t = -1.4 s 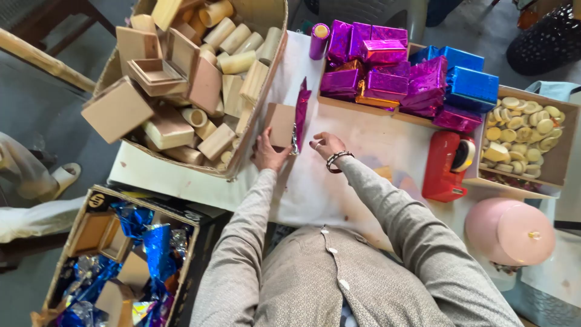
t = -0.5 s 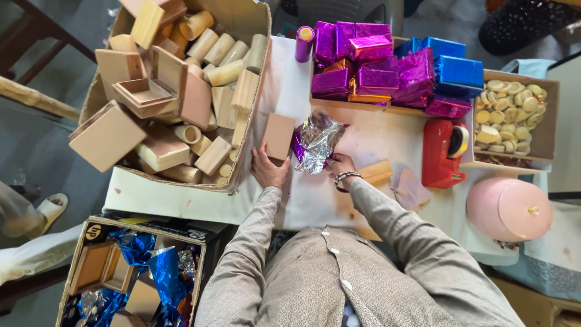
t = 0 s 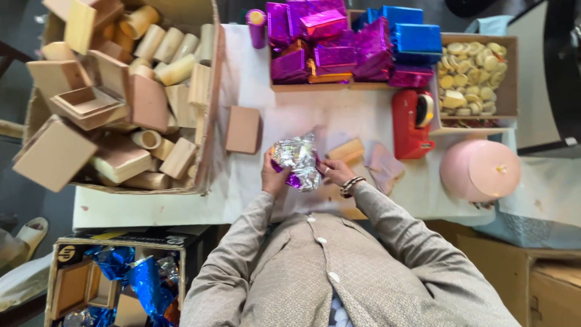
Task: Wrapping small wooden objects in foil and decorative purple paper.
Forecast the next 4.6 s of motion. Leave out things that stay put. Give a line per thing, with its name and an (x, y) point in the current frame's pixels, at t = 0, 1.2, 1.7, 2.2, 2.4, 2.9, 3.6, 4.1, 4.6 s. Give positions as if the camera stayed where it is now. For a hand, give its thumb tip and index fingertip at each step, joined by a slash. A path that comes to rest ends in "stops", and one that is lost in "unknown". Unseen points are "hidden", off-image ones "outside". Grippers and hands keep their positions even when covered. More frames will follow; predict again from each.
purple and silver foil sheet: (297, 161) (306, 146) (307, 149) (327, 142) (332, 145) (331, 144) (324, 155) (325, 140) (329, 148)
small pale wooden block: (346, 153) (346, 153) (367, 142) (392, 137) stops
left hand: (291, 166)/(275, 145) (310, 168)/(285, 153) (313, 181)/(312, 173) (335, 166)/(331, 160) (333, 173)/(330, 167) (327, 193)/(319, 190) (308, 142)/(296, 120) (335, 197)/(333, 161) (319, 181)/(335, 169)
right hand: (319, 166)/(314, 167) (349, 170)/(345, 161) (356, 156)/(355, 130) (341, 165)/(334, 160) (340, 166)/(336, 154) (341, 186)/(333, 154) (346, 195)/(332, 154) (332, 156)/(325, 142) (347, 134)/(354, 107)

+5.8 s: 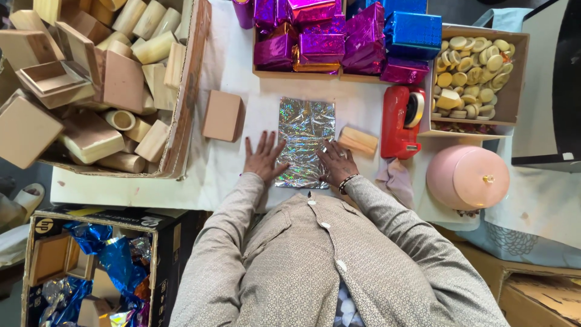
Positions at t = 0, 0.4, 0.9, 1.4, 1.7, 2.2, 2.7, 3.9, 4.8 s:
purple and silver foil sheet: (305, 144) (308, 140) (307, 138) (301, 129) (307, 134) (305, 129) (307, 128) (307, 125) (303, 131)
small pale wooden block: (358, 141) (358, 141) (358, 141) (353, 139) (345, 128) (309, 149) (306, 151) (309, 154) (310, 155)
left hand: (291, 168)/(287, 141) (290, 167)/(300, 146) (306, 182)/(310, 163) (316, 174)/(320, 155) (312, 177)/(324, 162) (296, 174)/(298, 161) (298, 181)/(297, 163) (300, 171)/(298, 167) (299, 169)/(298, 163)
right hand: (319, 182)/(317, 150) (320, 182)/(317, 149) (324, 171)/(325, 149) (351, 151)/(360, 124) (340, 142)/(357, 120) (312, 160)/(314, 136) (315, 163)/(312, 137) (320, 155)/(317, 142) (320, 153)/(316, 144)

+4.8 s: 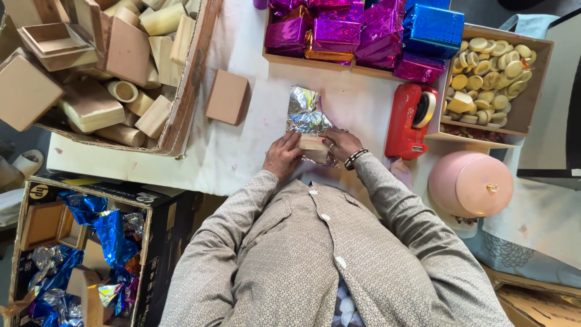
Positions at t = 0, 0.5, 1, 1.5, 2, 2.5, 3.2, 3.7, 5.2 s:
left hand: (300, 158)/(300, 152) (302, 152)/(300, 144) (302, 140)/(300, 135) (295, 140)/(294, 130) (294, 155)/(296, 149) (299, 149)/(297, 143) (294, 131)/(290, 123) (312, 150)/(313, 133) (304, 135)/(298, 132)
right hand: (323, 143)/(319, 134) (319, 149)/(317, 134) (321, 144)/(325, 134) (339, 129)/(337, 128) (316, 146)/(314, 132) (317, 149)/(315, 129) (328, 136)/(331, 131) (333, 132)/(334, 131) (320, 152)/(325, 133)

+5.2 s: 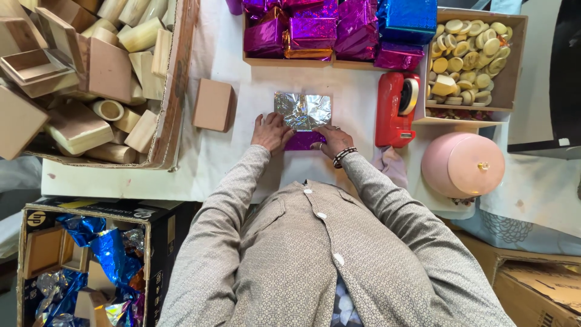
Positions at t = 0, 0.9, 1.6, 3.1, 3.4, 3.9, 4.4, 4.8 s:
purple and silver foil sheet: (303, 120) (304, 119) (304, 131) stops
left hand: (293, 134)/(287, 131) (297, 144)/(303, 132) (300, 145)/(267, 103) (292, 142)/(296, 126) (292, 139)/(294, 121) (302, 150)/(303, 122) (300, 141)/(303, 136) (297, 142)/(302, 136)
right hand: (311, 149)/(315, 130) (323, 114)/(337, 100) (329, 131)/(327, 125) (323, 138)/(317, 128) (318, 140)/(316, 120) (320, 145)/(314, 126) (321, 144)/(311, 132) (328, 145)/(307, 136)

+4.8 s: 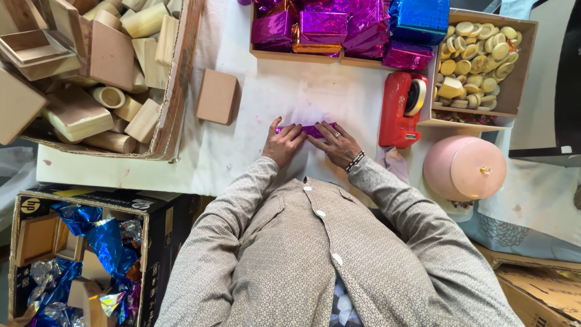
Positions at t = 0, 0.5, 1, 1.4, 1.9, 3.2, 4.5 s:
purple and silver foil sheet: (308, 131) (309, 130) (313, 129) (317, 128) (320, 137) (325, 123) (314, 142)
small pale wooden block: hidden hidden hidden hidden (321, 129) hidden (313, 141)
left hand: (297, 139)/(302, 133) (303, 141)/(303, 130) (300, 142)/(305, 122) (307, 141)/(305, 117) (310, 151)/(308, 123) (287, 120)/(297, 118) (306, 138)/(306, 114)
right hand: (328, 144)/(308, 134) (328, 145)/(308, 137) (335, 157)/(325, 141) (338, 155)/(344, 135) (321, 148)/(324, 129) (336, 125)/(332, 122) (312, 152)/(316, 131)

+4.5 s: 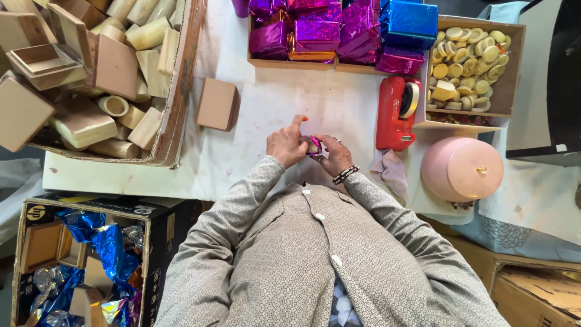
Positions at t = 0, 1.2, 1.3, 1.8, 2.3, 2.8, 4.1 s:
left hand: (304, 142)/(303, 119) (318, 146)/(316, 143) (315, 140)/(311, 137) (311, 141)/(309, 137) (299, 152)/(296, 142) (303, 148)/(304, 141) (305, 144)/(305, 137)
right hand: (310, 156)/(313, 135) (316, 156)/(313, 137) (313, 157)/(314, 138) (310, 157)/(313, 135) (318, 151)/(324, 140) (314, 149)/(315, 140) (312, 145)/(313, 137)

